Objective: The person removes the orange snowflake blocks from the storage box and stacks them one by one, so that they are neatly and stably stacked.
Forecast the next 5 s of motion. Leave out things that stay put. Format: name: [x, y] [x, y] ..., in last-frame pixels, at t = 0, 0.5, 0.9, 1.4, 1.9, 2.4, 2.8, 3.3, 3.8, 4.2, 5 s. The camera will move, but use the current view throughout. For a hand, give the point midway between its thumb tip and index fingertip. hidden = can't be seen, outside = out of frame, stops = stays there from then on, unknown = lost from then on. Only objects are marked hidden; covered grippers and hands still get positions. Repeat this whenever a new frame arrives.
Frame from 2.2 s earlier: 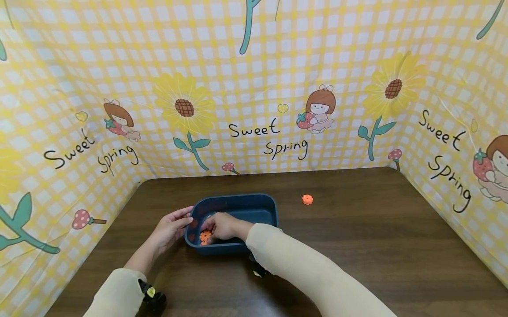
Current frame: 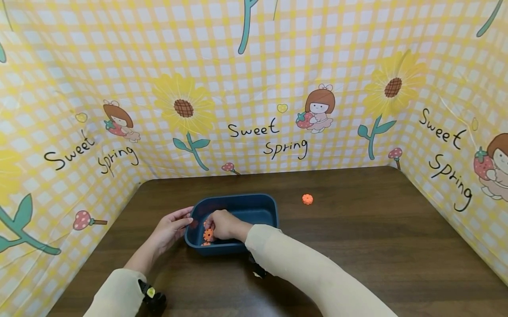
orange snowflake block: [209, 235] [211, 231] [217, 221] [230, 209] [249, 195] [275, 186] [296, 186] [307, 192] [307, 196] stops
right hand: [201, 234] [202, 230] [210, 220] [222, 208] [243, 194] [268, 185] [287, 187] [299, 191] [300, 194] stops

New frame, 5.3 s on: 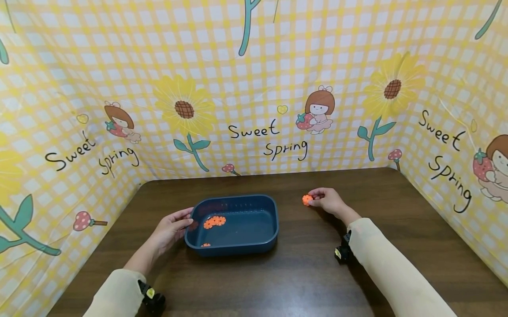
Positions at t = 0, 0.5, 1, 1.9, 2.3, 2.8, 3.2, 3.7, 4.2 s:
right hand: [299, 198] [297, 191] [274, 185] [222, 204] [207, 218] [201, 239] [203, 244] stops

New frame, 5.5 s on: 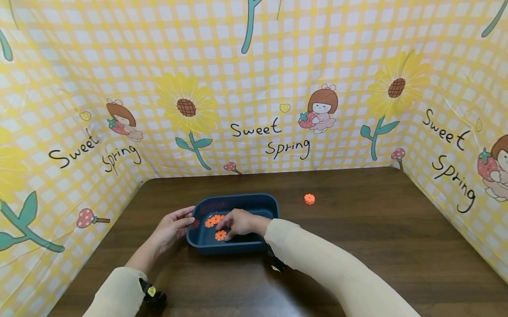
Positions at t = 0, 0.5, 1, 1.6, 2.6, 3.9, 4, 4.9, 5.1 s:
orange snowflake block: [221, 235] [221, 236] [222, 236] [223, 235] [223, 229] [263, 188] [268, 188] [305, 187] [309, 189]
right hand: [213, 233] [213, 234] [213, 234] [215, 234] [213, 227] [256, 188] [260, 187] [297, 186] [301, 188]

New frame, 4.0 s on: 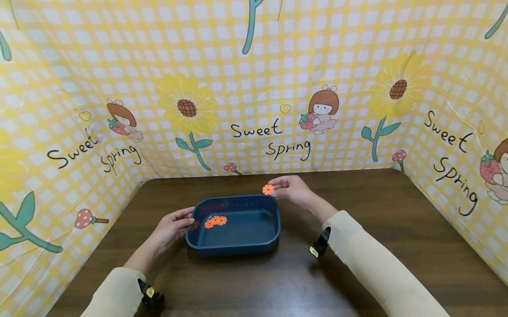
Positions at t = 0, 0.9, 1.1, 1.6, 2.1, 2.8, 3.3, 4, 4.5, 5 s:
orange snowflake block: [268, 189] [305, 188] [309, 190] [311, 195] stops
right hand: [260, 188] [298, 188] [301, 189] [303, 193] [302, 195] [302, 197] [303, 198] [297, 187] [276, 183] [244, 190]

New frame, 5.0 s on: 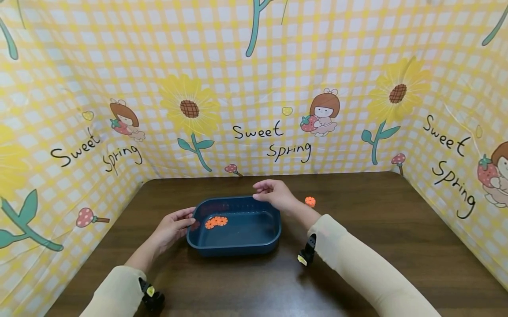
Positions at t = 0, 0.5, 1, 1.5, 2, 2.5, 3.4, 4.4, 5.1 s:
right hand: [245, 191] [221, 200] [210, 214] [208, 219] [209, 220] [212, 223] [213, 225] [219, 223] [221, 214]

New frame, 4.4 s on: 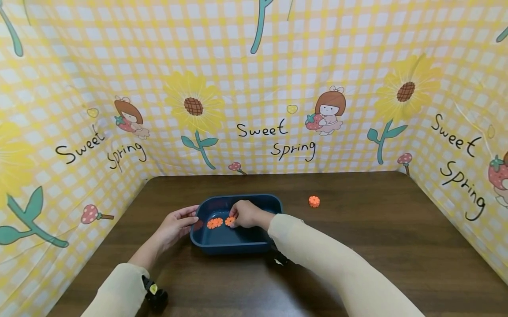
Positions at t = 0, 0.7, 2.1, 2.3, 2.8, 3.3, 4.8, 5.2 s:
orange snowflake block: [230, 221] [232, 214] [283, 185] [291, 185] [309, 188] [314, 194] [314, 199] [314, 200]
right hand: [222, 221] [224, 213] [275, 186] [283, 185] [301, 188] [306, 194] [306, 199] [306, 199]

